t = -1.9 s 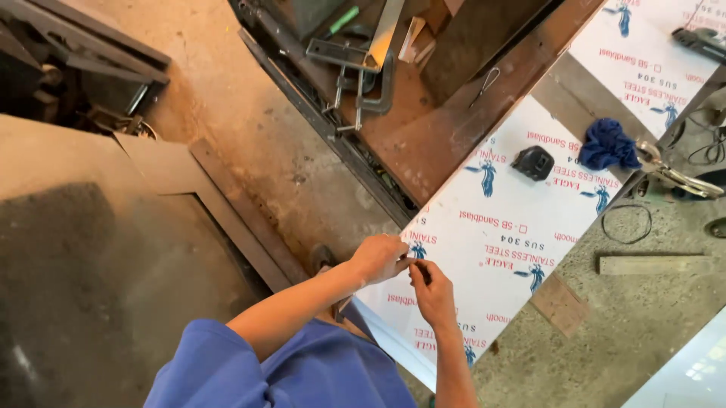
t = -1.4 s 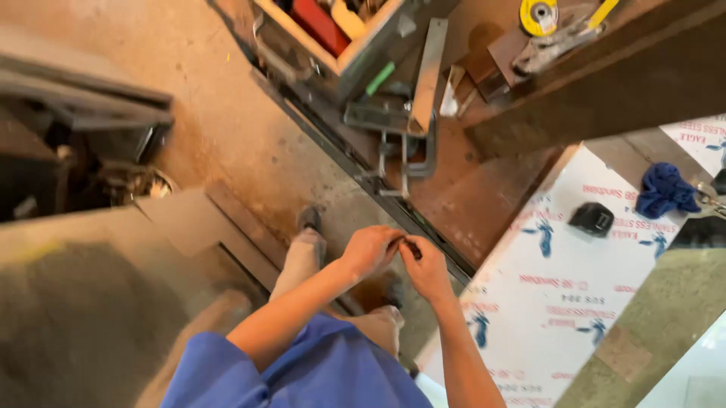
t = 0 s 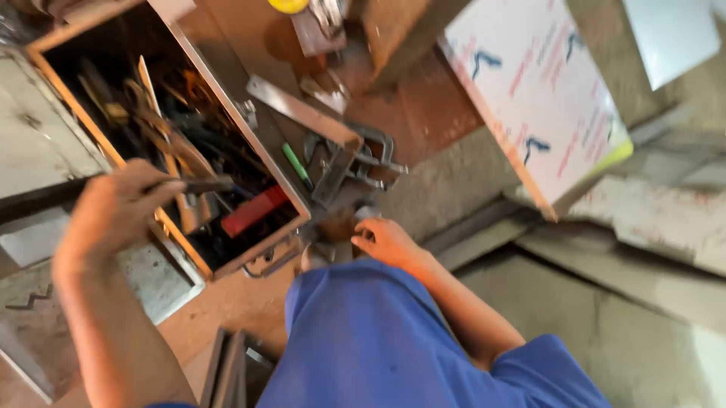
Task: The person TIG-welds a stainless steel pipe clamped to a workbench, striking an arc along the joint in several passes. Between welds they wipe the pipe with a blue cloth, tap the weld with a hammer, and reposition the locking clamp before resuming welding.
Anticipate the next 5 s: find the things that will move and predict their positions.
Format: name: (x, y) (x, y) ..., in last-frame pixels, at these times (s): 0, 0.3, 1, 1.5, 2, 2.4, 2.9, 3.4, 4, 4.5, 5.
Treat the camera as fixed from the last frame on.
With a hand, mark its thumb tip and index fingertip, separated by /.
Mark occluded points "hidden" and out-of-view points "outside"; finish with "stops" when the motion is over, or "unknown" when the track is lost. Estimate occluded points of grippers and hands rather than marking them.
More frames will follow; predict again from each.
hammer with worn yellow handle: (191, 185) (244, 245) (666, 178) (634, 121) (631, 78) (643, 49) outside outside outside outside outside
left hand: (178, 186)/(169, 184) (185, 249)/(193, 241) (675, 184)/(670, 168) (662, 112)/(660, 106) (588, 88)/(580, 67) (569, 76)/(544, 72) (553, 68)/(528, 84) outside outside stops
right hand: (354, 245)/(358, 234) (370, 248)/(373, 229) (627, 187)/(613, 174) (621, 137)/(618, 144) (624, 95)/(628, 105) (644, 60)/(643, 63) outside outside outside outside outside

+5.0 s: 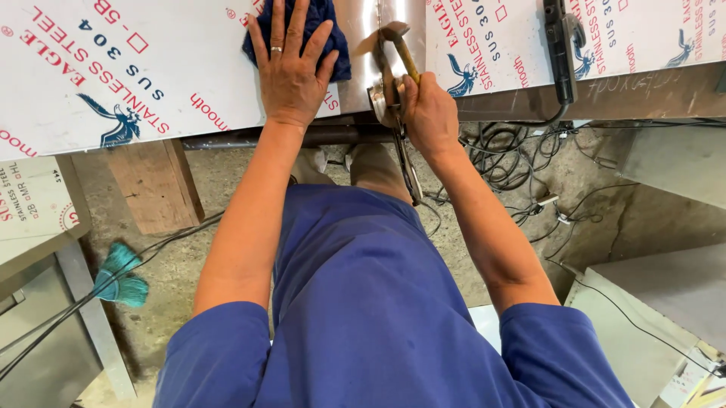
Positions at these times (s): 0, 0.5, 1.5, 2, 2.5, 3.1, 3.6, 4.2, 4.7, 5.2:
hammer with worn yellow handle: (407, 62) (408, 65) (484, 20) stops
blue cloth: (297, 41) (296, 43) (350, 15) (329, 19) (308, 7) (384, 26) outside hidden hidden hidden
black welding electrode holder with rod: (560, 51) (560, 51) (565, 91) (554, 98) (524, 149) (480, 164) (499, 163) (577, 97) (595, 84) (523, 121)
left hand: (329, 52)/(325, 26) (329, 52)/(324, 28) (386, 31)/(383, 6) (374, 47)/(363, 10) (367, 33)/outside (400, 51)/(401, 24) (347, 6)/outside (382, 72)/(376, 47) (406, 124)/(386, 99) (478, 143)/(466, 131)
right hand: (404, 80)/(417, 93) (405, 82)/(420, 94) (547, 95)/(583, 81) (537, 108)/(576, 92) (504, 159)/(544, 134) (465, 175)/(497, 145) (482, 173)/(515, 145) (556, 116)/(589, 79) (581, 104)/(603, 66) (532, 135)/(526, 86)

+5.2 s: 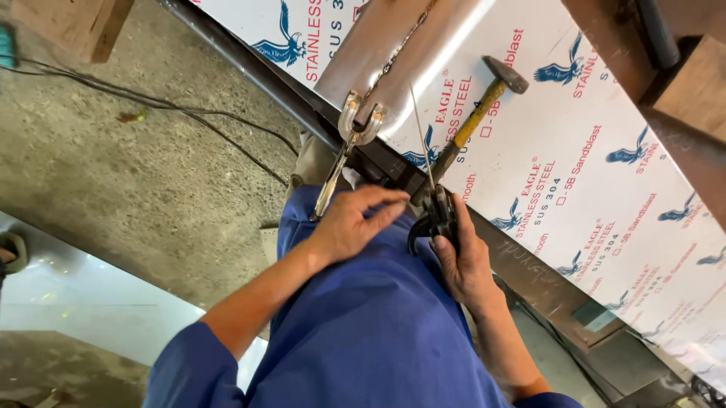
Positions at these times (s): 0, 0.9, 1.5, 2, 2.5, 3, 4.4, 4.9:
blue cloth: hidden hidden hidden hidden hidden hidden (365, 9) (349, 29)
black welding electrode holder with rod: (441, 216) (413, 200) (422, 198) (426, 201) (416, 199) (425, 198) (451, 219) (435, 205)
left hand: (398, 206)/(398, 190) (398, 215)/(397, 204) (349, 173)/(327, 153) (346, 176)/(336, 158) (394, 206)/(392, 192) (383, 155)/(376, 129) outside (395, 107)/(394, 65)
right hand: (441, 234)/(463, 194) (415, 222)/(427, 182) (421, 215)/(435, 178) (424, 218)/(440, 181) (418, 215)/(431, 175) (422, 217)/(438, 180) (445, 235)/(465, 202) (430, 223)/(449, 187)

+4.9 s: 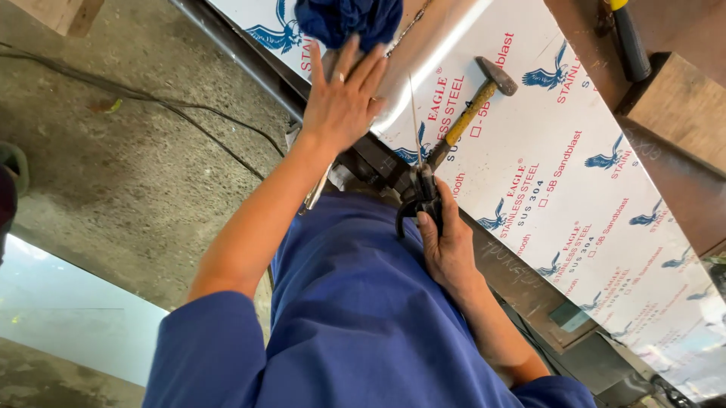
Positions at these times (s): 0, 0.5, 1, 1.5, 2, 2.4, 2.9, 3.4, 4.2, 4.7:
black welding electrode holder with rod: (427, 197) (408, 194) (398, 194) stops
left hand: (388, 100)/(387, 58) (386, 191)/(372, 172) (382, 217)/(384, 204) (381, 211)/(383, 200) stops
right hand: (421, 215)/(440, 179) (408, 211)/(425, 173) (397, 213)/(413, 175) (398, 208)/(412, 172) stops

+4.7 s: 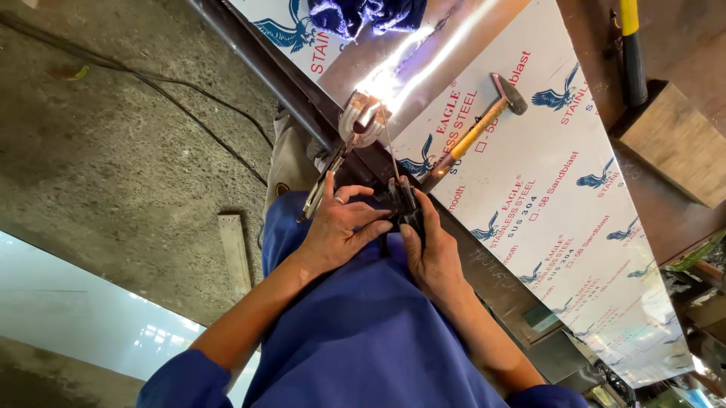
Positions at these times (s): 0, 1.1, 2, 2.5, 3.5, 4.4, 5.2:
black welding electrode holder with rod: (406, 207) (406, 207) (405, 208) (405, 206) (405, 206) (404, 206) (454, 228)
right hand: (404, 226)/(421, 190) (405, 227)/(421, 192) (403, 226)/(419, 191) (403, 226)/(418, 191) (402, 225)/(417, 190) (399, 224)/(415, 188) (445, 243)/(466, 216)

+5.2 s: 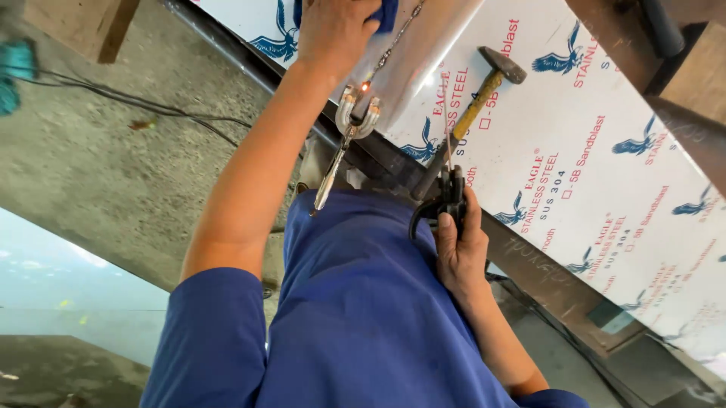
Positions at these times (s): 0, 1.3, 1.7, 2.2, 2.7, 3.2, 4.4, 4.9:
blue cloth: hidden (363, 71) (363, 75) (364, 74) (372, 50) (367, 57) hidden (337, 42)
black welding electrode holder with rod: (451, 201) (511, 200) (523, 182) (523, 178) (524, 178) (524, 175) (529, 172) (532, 169)
right hand: (443, 217)/(463, 188) (483, 208)/(525, 205) (496, 191)/(532, 184) (499, 185)/(536, 174) (498, 184)/(534, 173) (500, 184)/(535, 172) (505, 183)/(541, 167) (510, 182)/(545, 164)

